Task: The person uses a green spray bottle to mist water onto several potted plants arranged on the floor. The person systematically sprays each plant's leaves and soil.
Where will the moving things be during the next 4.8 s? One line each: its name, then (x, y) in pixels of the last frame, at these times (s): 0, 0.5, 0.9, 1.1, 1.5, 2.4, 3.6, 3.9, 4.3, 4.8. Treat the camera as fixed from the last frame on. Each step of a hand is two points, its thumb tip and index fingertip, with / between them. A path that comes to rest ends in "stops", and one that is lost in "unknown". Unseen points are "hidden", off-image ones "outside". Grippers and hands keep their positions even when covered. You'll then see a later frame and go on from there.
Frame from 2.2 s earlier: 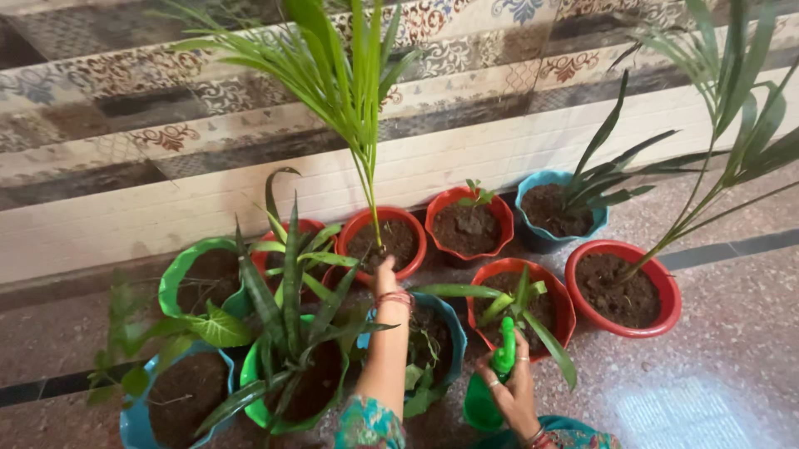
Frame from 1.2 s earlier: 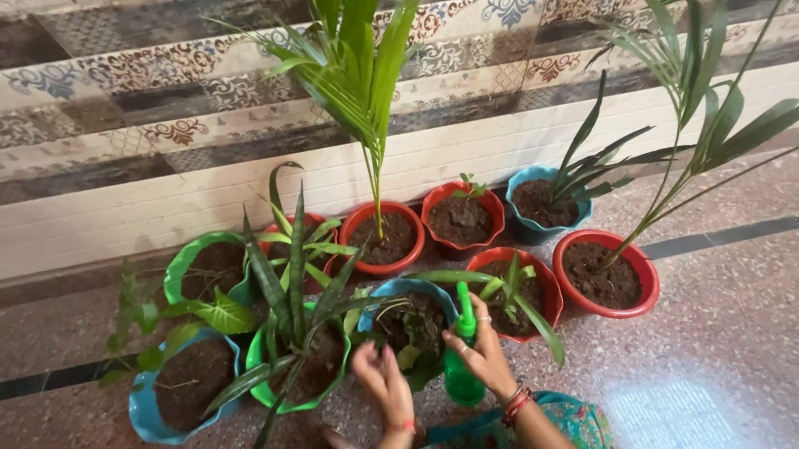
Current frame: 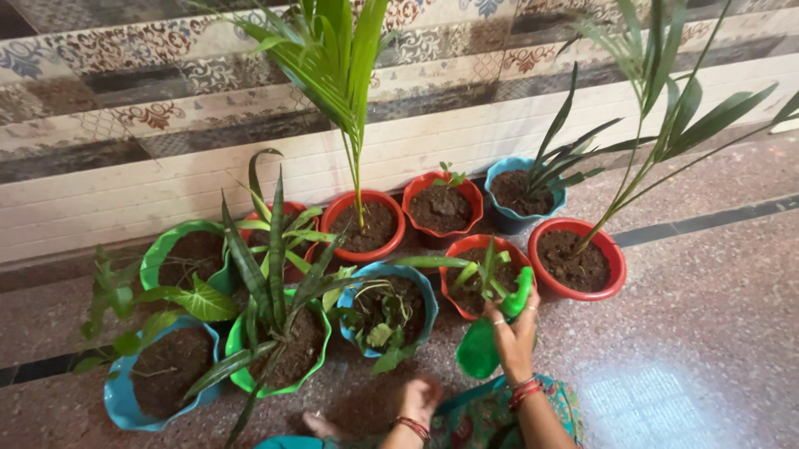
green spray bottle: (489, 334) (509, 330) (515, 328) (515, 329) (523, 325) (523, 328) (520, 324) (534, 326) (555, 321) (604, 326)
left hand: (426, 374)/(431, 368) (470, 335)/(474, 330) (411, 426)/(401, 417) (360, 431)/(354, 422) (349, 401)/(335, 390) (310, 345)/(317, 340) (465, 316)/(476, 324) (457, 306)/(464, 307) (453, 317)/(462, 322) (559, 299)/(560, 285)
right hand: (491, 308)/(522, 277) (507, 313)/(534, 277) (516, 306)/(546, 273) (517, 306)/(547, 275) (523, 299)/(557, 266) (523, 308)/(558, 275) (520, 307)/(552, 269) (530, 312)/(547, 265) (551, 304)/(567, 262) (598, 303)/(610, 272)

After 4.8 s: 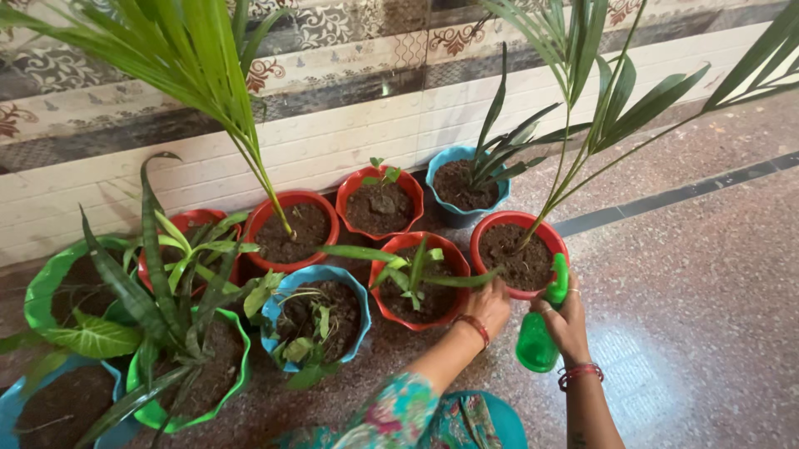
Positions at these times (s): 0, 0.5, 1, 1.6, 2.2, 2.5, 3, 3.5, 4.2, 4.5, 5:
green spray bottle: (543, 324) (553, 318) (519, 328) (357, 377) (303, 391) (260, 404) (246, 398) (241, 393) (228, 395) (188, 425) (341, 394)
green pot with snake plant: (188, 369) (188, 369) (188, 369) (227, 361) (218, 357) (212, 361) (204, 366) stops
blue pot with broad-leaved plant: (60, 407) (60, 407) (60, 407) (60, 407) (60, 407) (60, 407) (60, 407) (85, 409) (69, 423) (78, 409) (78, 409)
left hand: (502, 297)/(503, 282) (493, 288)/(488, 287) (485, 348)/(485, 344) (245, 395)/(244, 392) (255, 384)/(244, 375) (254, 384)/(250, 374) outside (106, 438)/(108, 432) outside (143, 432)/(111, 428) outside/(326, 384)
right hand: (536, 301)/(547, 268) (543, 299)/(554, 261) (507, 314)/(513, 265) (341, 373)/(331, 315) (284, 379)/(281, 323) (242, 395)/(236, 340) (226, 392)/(218, 341) (226, 387)/(216, 334) (208, 386)/(201, 332) (155, 421)/(153, 359) (320, 365)/(344, 322)

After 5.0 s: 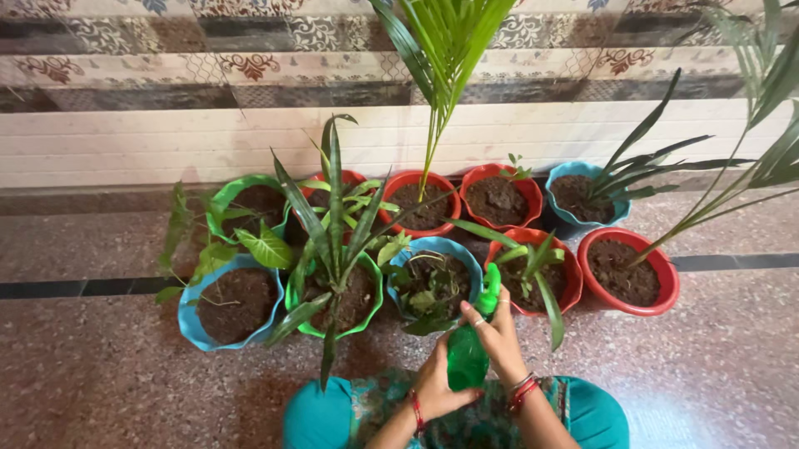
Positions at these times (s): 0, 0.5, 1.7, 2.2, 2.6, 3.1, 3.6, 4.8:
green spray bottle: (472, 339) (450, 360) (509, 331) (532, 328) (513, 326) (629, 298) (628, 296) (638, 318)
left hand: (482, 390)/(455, 328) (466, 398)/(450, 345) (515, 368)/(496, 315) (533, 362)/(518, 311) (514, 364)/(498, 308) (616, 336)/(604, 284) (630, 337)/(604, 289) (631, 349)/(617, 333)
right hand: (463, 308)/(484, 280) (427, 334)/(447, 299) (501, 312)/(528, 281) (532, 301)/(557, 279) (494, 318)/(532, 280) (629, 277)/(651, 268) (625, 261)/(649, 246) (642, 279)/(659, 271)

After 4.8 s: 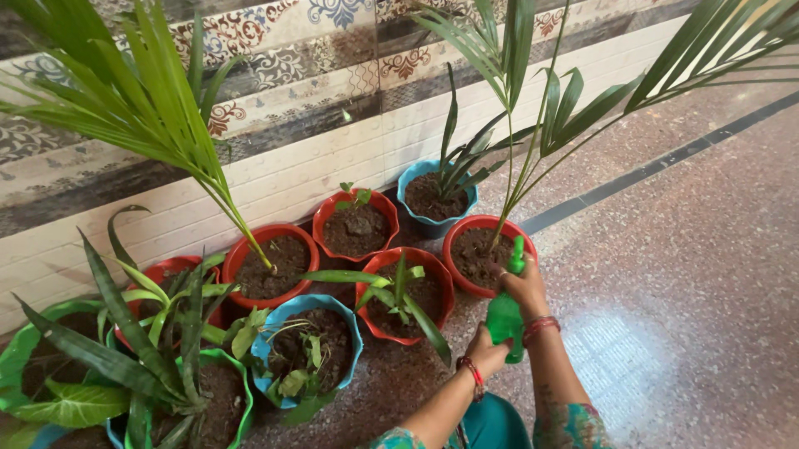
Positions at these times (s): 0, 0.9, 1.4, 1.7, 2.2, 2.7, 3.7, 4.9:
green spray bottle: (507, 307) (524, 325) (473, 292) (460, 267) (440, 231) (475, 240) (444, 240) (451, 237)
left hand: (512, 339)/(498, 325) (526, 359)/(509, 339) (496, 328)/(483, 302) (482, 298)/(466, 277) (454, 259)/(458, 258) (492, 264)/(495, 269) (475, 269)/(465, 252) (464, 280)/(457, 259)
right hand: (495, 270)/(508, 255) (510, 283)/(519, 271) (448, 264)/(462, 237) (438, 247)/(445, 214) (419, 218)/(432, 184) (456, 230)/(472, 209) (422, 228)/(431, 197) (423, 224)/(429, 192)

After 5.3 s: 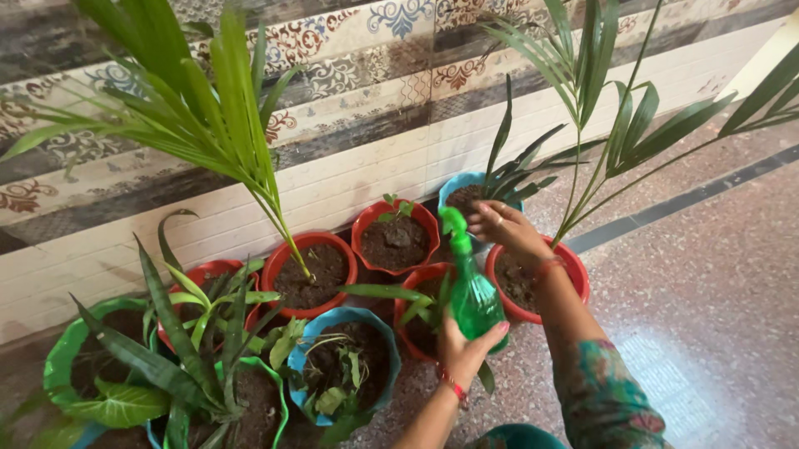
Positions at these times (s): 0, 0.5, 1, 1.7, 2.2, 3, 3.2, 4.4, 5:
green spray bottle: (472, 287) (450, 311) (461, 314) (500, 299) (526, 361) (534, 373) (527, 382) (498, 268) (457, 233)
left hand: (505, 325)/(475, 299) (481, 348)/(455, 323) (491, 352)/(458, 322) (527, 345)/(488, 305) (541, 404)/(519, 375) (560, 421)/(519, 366) (557, 433)/(501, 366) (533, 322)/(513, 282) (463, 228)/(471, 229)
right hand: (484, 209)/(473, 203) (480, 233)/(474, 234) (475, 233)/(471, 236) (505, 263)/(494, 229) (493, 332)/(491, 311) (492, 351)/(482, 314) (484, 366)/(468, 322) (464, 246)/(470, 210) (430, 236)/(413, 207)

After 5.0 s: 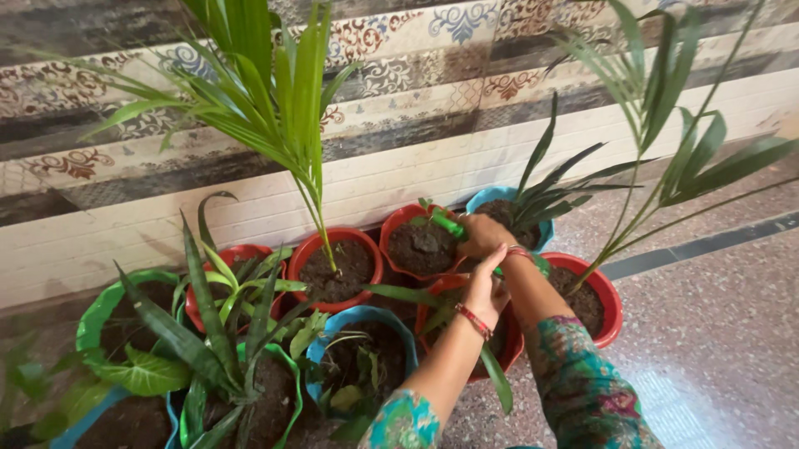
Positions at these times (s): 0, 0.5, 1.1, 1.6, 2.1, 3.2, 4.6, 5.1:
green spray bottle: (493, 249) (486, 262) (488, 243) (383, 322) (383, 312) (306, 346) outside outside
left hand: (502, 247)/(509, 248) (523, 256)/(521, 254) (546, 277)/(472, 235) (402, 319)/(366, 299) (395, 328)/(363, 306) (327, 380)/(265, 355) outside outside
right hand: (464, 250)/(449, 218) (454, 261)/(435, 234) (446, 215)/(465, 182) (336, 296)/(353, 271) (365, 266)/(376, 270) (289, 303)/(295, 308) (377, 430)/(395, 401) (356, 440)/(379, 399)

